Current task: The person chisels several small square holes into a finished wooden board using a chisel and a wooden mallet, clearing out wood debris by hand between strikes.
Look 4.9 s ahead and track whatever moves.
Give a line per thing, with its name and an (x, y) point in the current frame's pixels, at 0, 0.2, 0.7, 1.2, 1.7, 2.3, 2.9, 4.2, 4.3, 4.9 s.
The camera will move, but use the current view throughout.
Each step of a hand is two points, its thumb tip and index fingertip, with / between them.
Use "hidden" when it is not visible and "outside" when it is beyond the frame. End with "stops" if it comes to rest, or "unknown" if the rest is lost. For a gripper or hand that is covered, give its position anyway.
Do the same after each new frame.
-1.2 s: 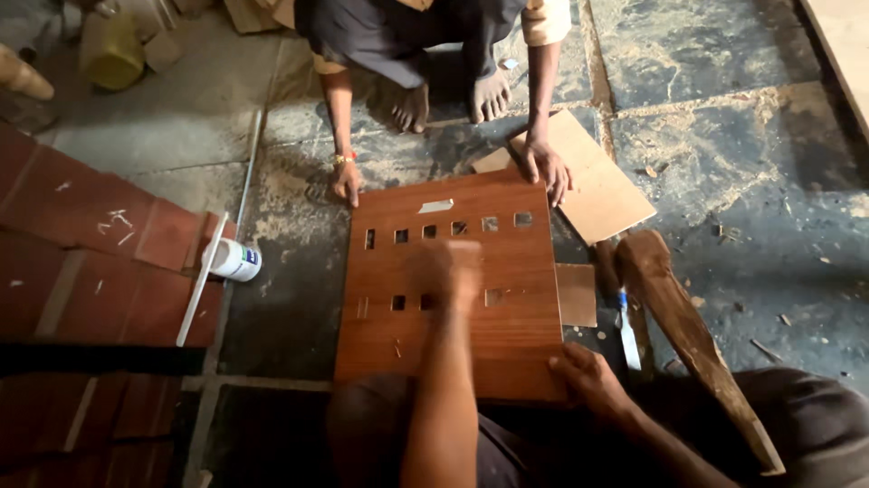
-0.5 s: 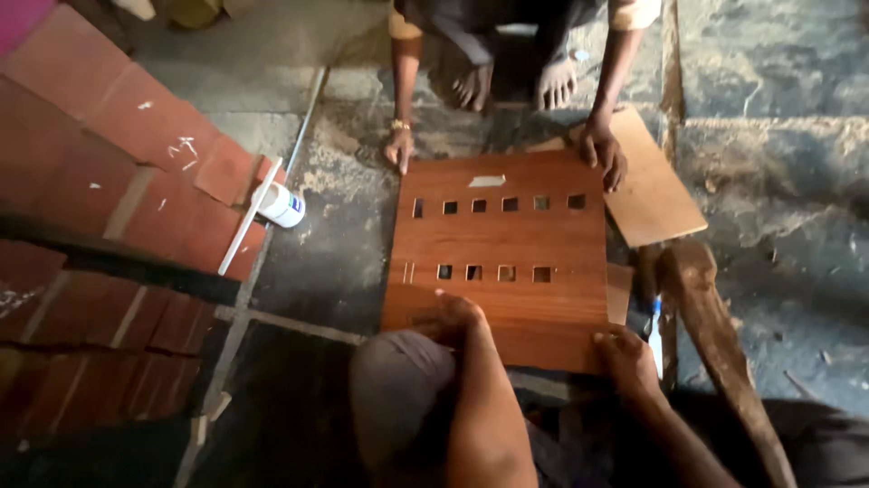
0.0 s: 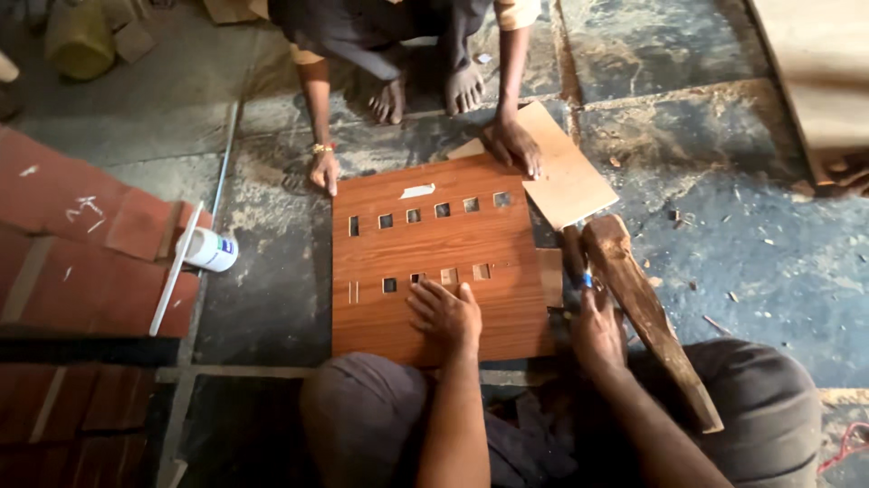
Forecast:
chisel with wooden handle and blue collar: (585, 277) (587, 276) (573, 273) (587, 262) (561, 268) (519, 310) (511, 318) hidden hidden (545, 244)
left hand: (464, 284)/(424, 278) (507, 291)/(466, 270) (536, 319)/(510, 273) (532, 307)/(510, 310) (514, 285)/(513, 291) (472, 259)/(462, 276) (462, 260)/(454, 277) unknown
right hand: (577, 317)/(587, 284) (577, 320)/(588, 280) (571, 316)/(592, 276) (580, 304)/(574, 278) (560, 296)/(560, 287) (523, 334)/(529, 318) (522, 339)/(521, 323) (681, 230)/(686, 223) (676, 230)/(681, 223) (551, 271)/(553, 258)

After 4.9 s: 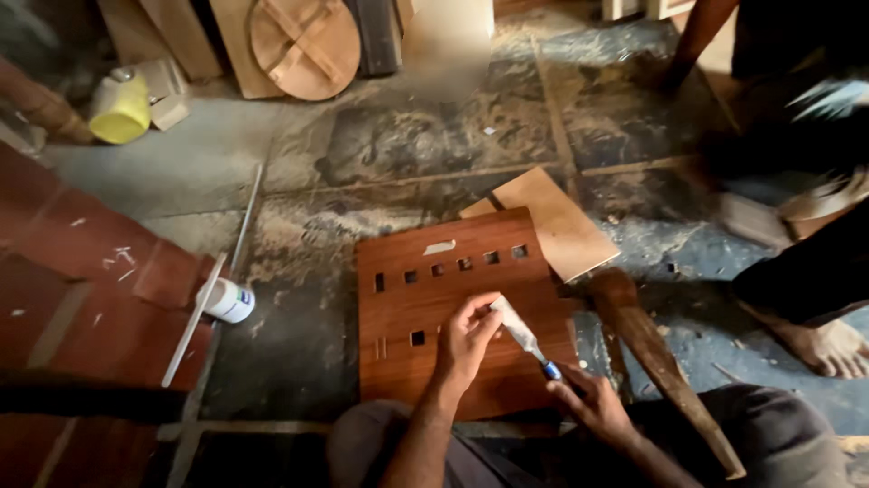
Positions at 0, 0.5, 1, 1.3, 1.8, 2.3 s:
chisel with wooden handle and blue collar: (547, 366) (511, 391) (513, 398) (512, 399) (514, 396) (508, 406)
left hand: (499, 313)/(500, 296) (461, 336)/(452, 323) (453, 340)/(452, 341) (448, 337)/(449, 343) (450, 344)/(456, 331) (447, 346)/(448, 335)
right hand: (554, 388)/(553, 371) (516, 411)/(514, 406) (518, 419)/(522, 391) (517, 421)/(521, 393) (516, 415)/(518, 394) (507, 431)/(514, 405)

